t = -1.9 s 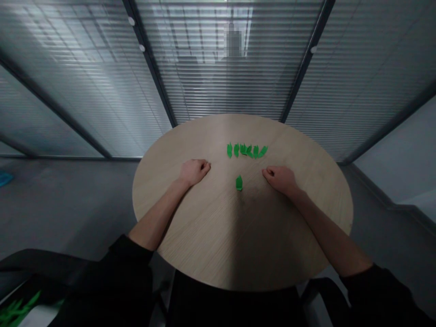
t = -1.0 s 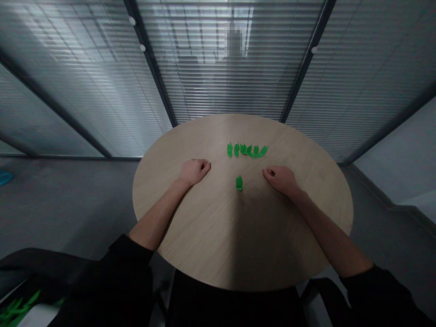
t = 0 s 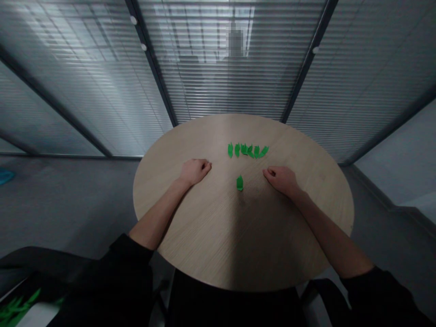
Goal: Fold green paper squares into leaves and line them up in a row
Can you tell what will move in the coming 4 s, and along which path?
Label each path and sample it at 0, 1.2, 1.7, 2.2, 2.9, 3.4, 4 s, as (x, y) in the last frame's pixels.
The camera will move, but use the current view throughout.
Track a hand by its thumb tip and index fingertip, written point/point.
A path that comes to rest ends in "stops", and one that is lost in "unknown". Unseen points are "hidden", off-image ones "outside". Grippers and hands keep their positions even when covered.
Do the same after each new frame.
folded green paper leaf: (240, 183) (240, 183) (240, 185) (238, 182) (226, 168) (220, 155) (223, 149)
left hand: (210, 164)/(206, 171) (231, 171)/(229, 177) (240, 187)/(238, 186) (236, 182)/(237, 182) (223, 168)/(222, 170) (217, 154)/(218, 156) (221, 150)/(222, 149)

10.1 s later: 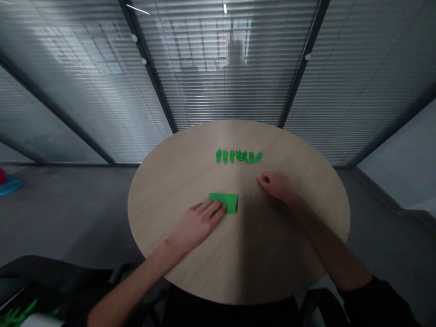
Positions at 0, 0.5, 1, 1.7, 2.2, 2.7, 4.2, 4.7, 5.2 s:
green paper square: (223, 203) (240, 204) (240, 205) (240, 205) (240, 205) (238, 203) (241, 180) (239, 179) (238, 187)
left hand: (218, 214)/(224, 209) (248, 226)/(246, 211) (226, 177)/(222, 184) (221, 176)/(213, 186) (225, 178)/(219, 183) (235, 203)/(229, 189) (236, 182)/(231, 186) (231, 178)/(231, 184) (228, 182)/(232, 182)
right hand: (258, 179)/(265, 185) (258, 179)/(264, 185) (258, 178)/(264, 185) (257, 177)/(265, 185) (257, 178)/(264, 185) (257, 177)/(264, 185) (243, 183)/(243, 177) (244, 179)/(245, 180) (246, 190)/(241, 183)

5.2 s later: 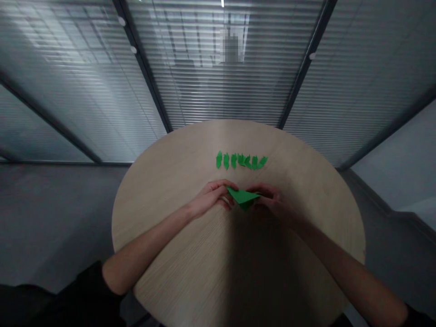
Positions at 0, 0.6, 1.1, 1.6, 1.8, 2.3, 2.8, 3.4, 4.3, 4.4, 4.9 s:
green paper square: (243, 197) (242, 201) (249, 187) (241, 189) (240, 188) (239, 192) (240, 196) (240, 199) (240, 198) stops
left hand: (232, 192)/(237, 191) (240, 192)/(237, 180) (246, 200)/(237, 196) (240, 197)/(234, 194) (242, 198)/(236, 191) (242, 194)/(238, 194) (242, 195)/(238, 188) (242, 191)/(242, 196) (241, 190)/(242, 196) (241, 190)/(242, 196) (240, 187)/(239, 192)
right hand: (253, 201)/(247, 192) (243, 204)/(241, 200) (246, 197)/(244, 190) (249, 192)/(252, 191) (248, 194)/(251, 195) (245, 198)/(249, 198) (245, 196)/(245, 197) (245, 196)/(247, 201) stops

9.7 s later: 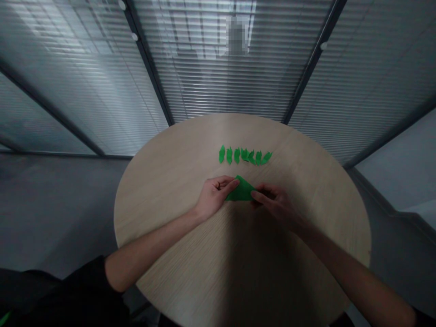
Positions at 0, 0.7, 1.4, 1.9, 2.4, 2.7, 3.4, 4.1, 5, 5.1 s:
left hand: (242, 181)/(241, 187) (244, 182)/(243, 188) (244, 181)/(242, 189) (244, 182)/(242, 189) (243, 183)/(241, 185) (245, 184)/(242, 186) (244, 183)/(241, 188) (240, 179)/(238, 183) (247, 187)/(242, 192) (249, 188)/(243, 195)

